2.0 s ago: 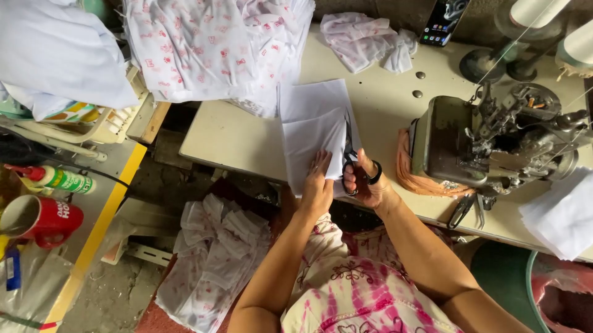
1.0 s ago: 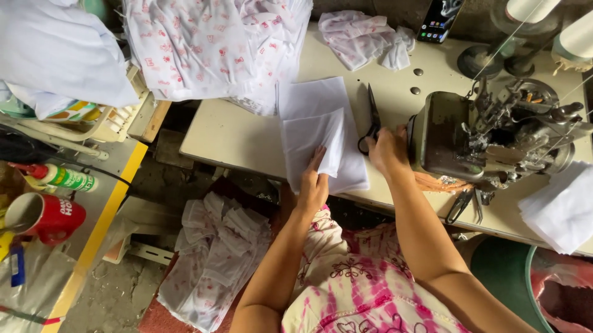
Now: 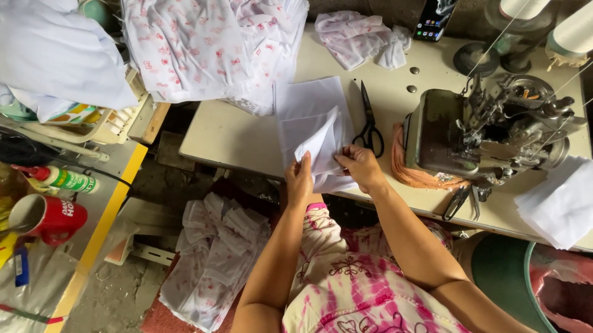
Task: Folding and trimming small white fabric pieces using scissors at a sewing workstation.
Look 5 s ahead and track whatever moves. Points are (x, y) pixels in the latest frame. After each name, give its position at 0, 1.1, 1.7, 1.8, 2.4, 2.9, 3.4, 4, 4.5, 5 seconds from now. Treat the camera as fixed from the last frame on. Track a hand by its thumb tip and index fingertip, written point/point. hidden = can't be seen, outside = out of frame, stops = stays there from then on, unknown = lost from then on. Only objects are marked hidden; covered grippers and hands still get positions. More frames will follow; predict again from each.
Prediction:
left hand: (310, 154)/(313, 154) (326, 175)/(319, 169) (311, 158)/(310, 161) (311, 158)/(311, 162) (307, 149)/(311, 151) (291, 149)/(291, 149) (301, 152)/(307, 149) (313, 156)/(313, 159) (315, 155)/(316, 156) (302, 150)/(307, 156)
right hand: (335, 156)/(335, 157) (341, 153)/(341, 152) (356, 161)/(358, 148) (341, 158)/(346, 151) (334, 158)/(340, 154) (351, 172)/(357, 162) (346, 161)/(350, 150) (356, 175)/(356, 169) (355, 178)/(356, 171) (316, 204)/(321, 171)

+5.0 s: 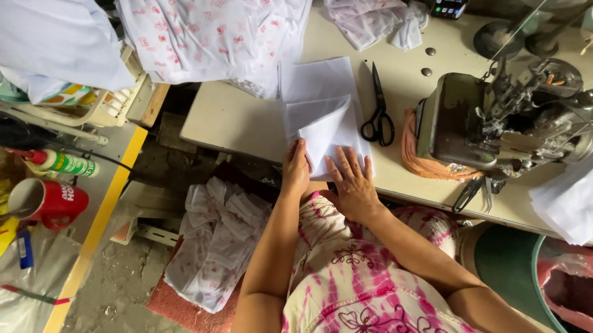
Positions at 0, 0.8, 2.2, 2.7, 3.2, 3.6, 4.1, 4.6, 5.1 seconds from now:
small bundle of white fabric pieces: (319, 130) (322, 130) (322, 130) (321, 129) (316, 132) (303, 90) (310, 110) (329, 154) (324, 141)
left hand: (307, 135)/(312, 141) (332, 156)/(339, 163) (343, 156)/(341, 154) (336, 152)/(335, 151) (336, 150)/(323, 146) (288, 90)/(287, 98) (272, 95)/(273, 103) (290, 165)/(289, 173) (289, 135)/(289, 142)
right hand: (320, 192)/(327, 158) (350, 200)/(361, 180) (365, 167)/(368, 171) (362, 167)/(371, 156) (337, 135)/(333, 126) (332, 105)/(338, 52) (349, 102)/(350, 90) (366, 164)/(360, 155) (356, 127)/(363, 128)

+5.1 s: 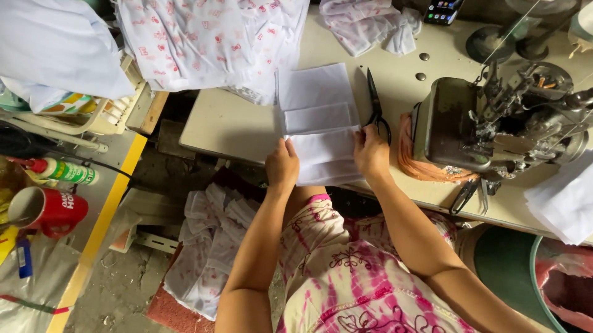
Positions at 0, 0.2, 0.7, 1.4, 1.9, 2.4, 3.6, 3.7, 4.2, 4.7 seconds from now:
black tailor's scissors: (376, 108) (376, 108) (376, 108) (376, 108) (376, 108) (393, 110) hidden hidden outside (507, 301)
small bundle of white fabric pieces: (322, 147) (322, 146) (324, 146) (325, 143) (331, 143) (320, 129) (308, 117) (311, 118) (337, 128) (339, 125)
left hand: (288, 141)/(287, 148) (288, 140)/(286, 144) (295, 139)/(288, 130) (331, 156)/(327, 133) (330, 146)/(323, 133) (310, 112)/(301, 68) (306, 135)/(270, 83) (310, 136)/(271, 82) (349, 161)/(293, 93) (348, 160)/(291, 87)
right hand: (354, 132)/(361, 133) (357, 132)/(362, 132) (352, 133)/(360, 134) (326, 163)/(331, 132) (376, 139)/(384, 132) (371, 117)/(375, 122) (458, 252)/(397, 258) (458, 248)/(397, 259) (474, 246)/(389, 242) (425, 254)/(404, 262)

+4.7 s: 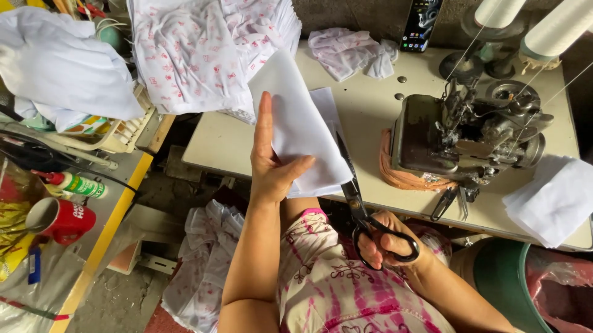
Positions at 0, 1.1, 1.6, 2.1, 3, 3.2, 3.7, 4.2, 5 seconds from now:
black tailor's scissors: (357, 205) (373, 214) (378, 207) (389, 200) (397, 194) (392, 187) (398, 186) (366, 123) (360, 125)
small bundle of white fabric pieces: (301, 127) (322, 133) (323, 140) (343, 153) (358, 166) (354, 167) (363, 180) (353, 159) (408, 195)
left hand: (311, 157)/(260, 97) (323, 157)/(293, 115) (336, 161)/(300, 108) (345, 172)/(318, 119) (358, 181)/(329, 130) (351, 176)/(326, 130) (350, 178)/(336, 142) (344, 185)/(348, 163) (407, 201)/(411, 166)
right hand: (387, 242)/(374, 254) (403, 248)/(380, 240) (405, 242)/(386, 256) (426, 245)/(380, 256) (421, 236)/(374, 239) (409, 233)/(383, 243) (409, 231)/(388, 245) (363, 167)/(368, 173) (446, 202)/(397, 196)

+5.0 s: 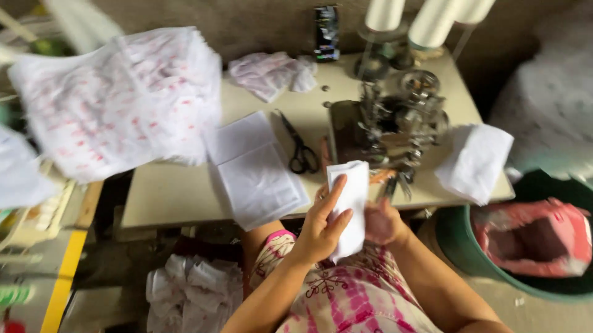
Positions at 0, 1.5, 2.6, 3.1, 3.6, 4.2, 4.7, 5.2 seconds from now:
small bundle of white fabric pieces: (350, 205) (493, 157) (476, 171) stops
small bundle of white fabric pieces: (258, 183) (258, 183) (267, 191) (256, 195) (251, 188) (270, 196) stops
left hand: (350, 212)/(344, 178) (351, 240)/(334, 211) (266, 170)/(265, 145) (249, 174)/(248, 165) (217, 193)/(217, 179) (242, 201)/(236, 195) (250, 211)/(240, 202) (244, 198)/(236, 194)
right hand: (387, 200)/(344, 206) (475, 176)/(533, 161) (286, 237)/(275, 209) (276, 211)/(286, 162) (270, 176)/(268, 169) (291, 182)/(299, 183) (279, 218)/(292, 195) (294, 191)/(300, 184)

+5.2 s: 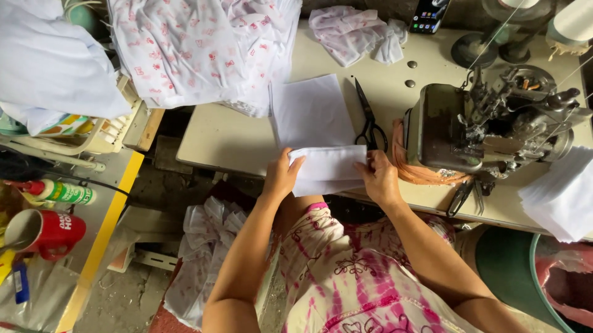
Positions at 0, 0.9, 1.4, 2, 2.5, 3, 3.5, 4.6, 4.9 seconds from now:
black tailor's scissors: (369, 116) (369, 116) (369, 116) (369, 116) (369, 116) (377, 119) (374, 140) (367, 220) (369, 211)
small bundle of white fabric pieces: (329, 164) (330, 162) (329, 162) (328, 161) (333, 164) (315, 172) (285, 144) (298, 143) (303, 145)
left hand: (304, 158)/(295, 153) (305, 149)/(293, 147) (341, 171)/(338, 151) (321, 164)/(318, 143) (327, 161)/(325, 145) (315, 176)/(311, 147) (284, 150)/(261, 117) (304, 166)/(262, 111) (314, 174)/(264, 118)
right hand: (356, 164)/(364, 159) (361, 153)/(369, 146) (359, 153)/(367, 149) (329, 191)/(339, 154) (369, 141)/(375, 136) (362, 137)/(373, 140) (361, 178)/(372, 169) (428, 254)/(375, 261) (451, 233)/(373, 253)

